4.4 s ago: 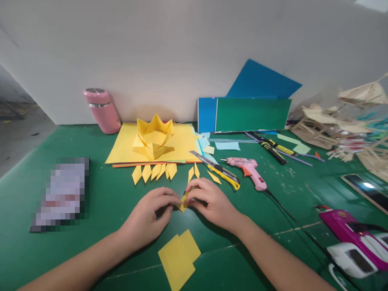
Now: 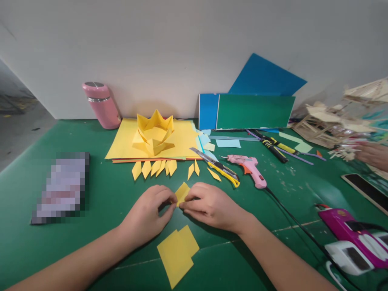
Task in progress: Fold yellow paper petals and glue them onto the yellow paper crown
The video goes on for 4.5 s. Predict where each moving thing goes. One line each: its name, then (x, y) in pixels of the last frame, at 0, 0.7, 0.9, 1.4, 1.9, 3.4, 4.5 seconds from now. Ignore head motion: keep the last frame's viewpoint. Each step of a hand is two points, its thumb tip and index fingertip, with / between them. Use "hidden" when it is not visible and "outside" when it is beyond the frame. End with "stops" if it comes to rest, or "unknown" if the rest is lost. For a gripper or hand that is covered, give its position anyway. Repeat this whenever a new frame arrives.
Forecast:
small folded yellow paper piece: (182, 193) (182, 194) (182, 193) (182, 193) (182, 199) (191, 204) (191, 203)
left hand: (171, 201)/(175, 206) (170, 202)/(177, 209) (171, 204)/(179, 209) (173, 207)/(176, 216) (175, 204)/(179, 209) (177, 209)/(187, 203) (176, 208)/(187, 205)
right hand: (184, 211)/(180, 208) (183, 209)/(181, 209) (183, 208)/(180, 209) (184, 208)/(181, 209) (184, 199)/(177, 194) (190, 191)/(186, 196) (201, 192)/(195, 200)

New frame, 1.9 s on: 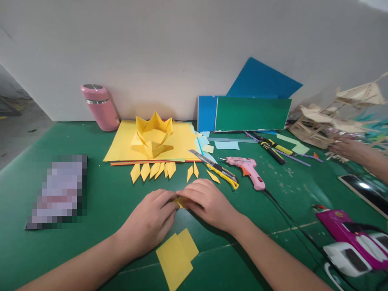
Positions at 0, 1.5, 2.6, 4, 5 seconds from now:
small folded yellow paper piece: (181, 201) (191, 207) stops
left hand: (174, 207)/(179, 212) (176, 212)/(187, 206) stops
right hand: (183, 201)/(176, 196) (189, 193)/(185, 199) (200, 194)/(195, 203) (188, 198)/(187, 202) (188, 199)/(189, 206)

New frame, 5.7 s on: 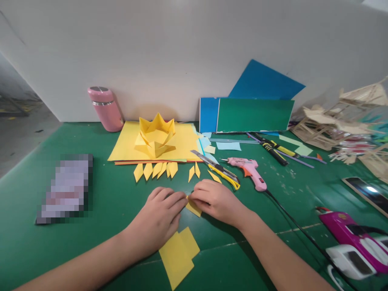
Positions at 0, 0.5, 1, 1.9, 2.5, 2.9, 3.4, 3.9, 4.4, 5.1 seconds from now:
small folded yellow paper piece: (193, 207) (193, 207) (193, 199) (187, 203) stops
left hand: (179, 210)/(190, 204) (178, 211)/(189, 205) (180, 212)/(188, 208) (176, 207)/(188, 211) (173, 205)/(184, 212) (174, 206)/(187, 213) (176, 208)/(188, 213) (175, 210)/(186, 214) stops
right hand: (192, 198)/(192, 204) (195, 200)/(198, 207) (205, 192)/(204, 198) (188, 213)/(187, 211) (189, 202)/(190, 206) (189, 200)/(190, 206) (189, 199)/(190, 205) (189, 200)/(190, 205) (189, 199)/(190, 204) (196, 197)/(188, 200)

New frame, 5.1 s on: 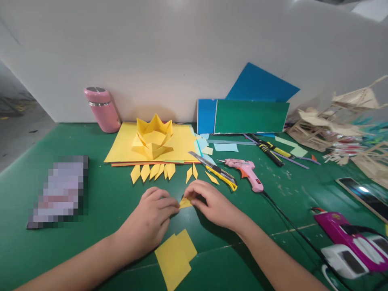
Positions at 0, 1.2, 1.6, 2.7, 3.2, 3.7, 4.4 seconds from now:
left hand: (169, 210)/(181, 216) (167, 220)/(191, 217) (168, 221)/(192, 218) (169, 222)/(192, 218) (170, 221)/(193, 218) (169, 221)/(192, 218) (170, 219)/(190, 216)
right hand: (194, 199)/(186, 202) (191, 194)/(186, 186) (193, 189)/(189, 191) (189, 197)/(189, 200) (189, 197)/(186, 197) (189, 197)/(185, 194) (188, 197)/(186, 203)

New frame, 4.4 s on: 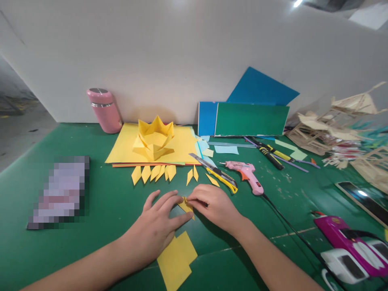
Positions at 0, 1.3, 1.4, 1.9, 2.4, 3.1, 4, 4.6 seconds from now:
left hand: (170, 220)/(190, 217) (173, 220)/(191, 217) (173, 221)/(190, 217) (176, 221)/(191, 216) (176, 221)/(191, 217) (173, 219)/(191, 217) (173, 211)/(188, 210) (170, 213)/(189, 213)
right hand: (188, 198)/(187, 205) (186, 199)/(186, 206) (185, 199)/(187, 206) (186, 200)/(187, 207) (189, 203)/(190, 206) (186, 206)/(191, 208) (187, 200)/(180, 200) (192, 199)/(182, 204)

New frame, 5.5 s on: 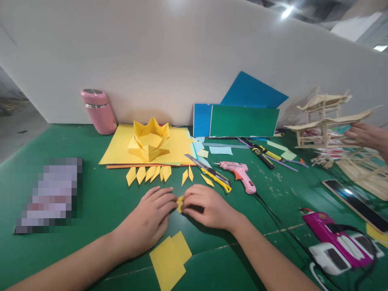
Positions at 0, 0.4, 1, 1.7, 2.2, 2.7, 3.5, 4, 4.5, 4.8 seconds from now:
left hand: (166, 212)/(180, 209) (166, 213)/(181, 214) (165, 216)/(183, 216) (164, 217)/(185, 216) (164, 215)/(180, 219) (163, 216)/(181, 219) (163, 215)/(178, 218) (164, 216)/(179, 218) (165, 217)/(182, 216) (167, 219)/(182, 216)

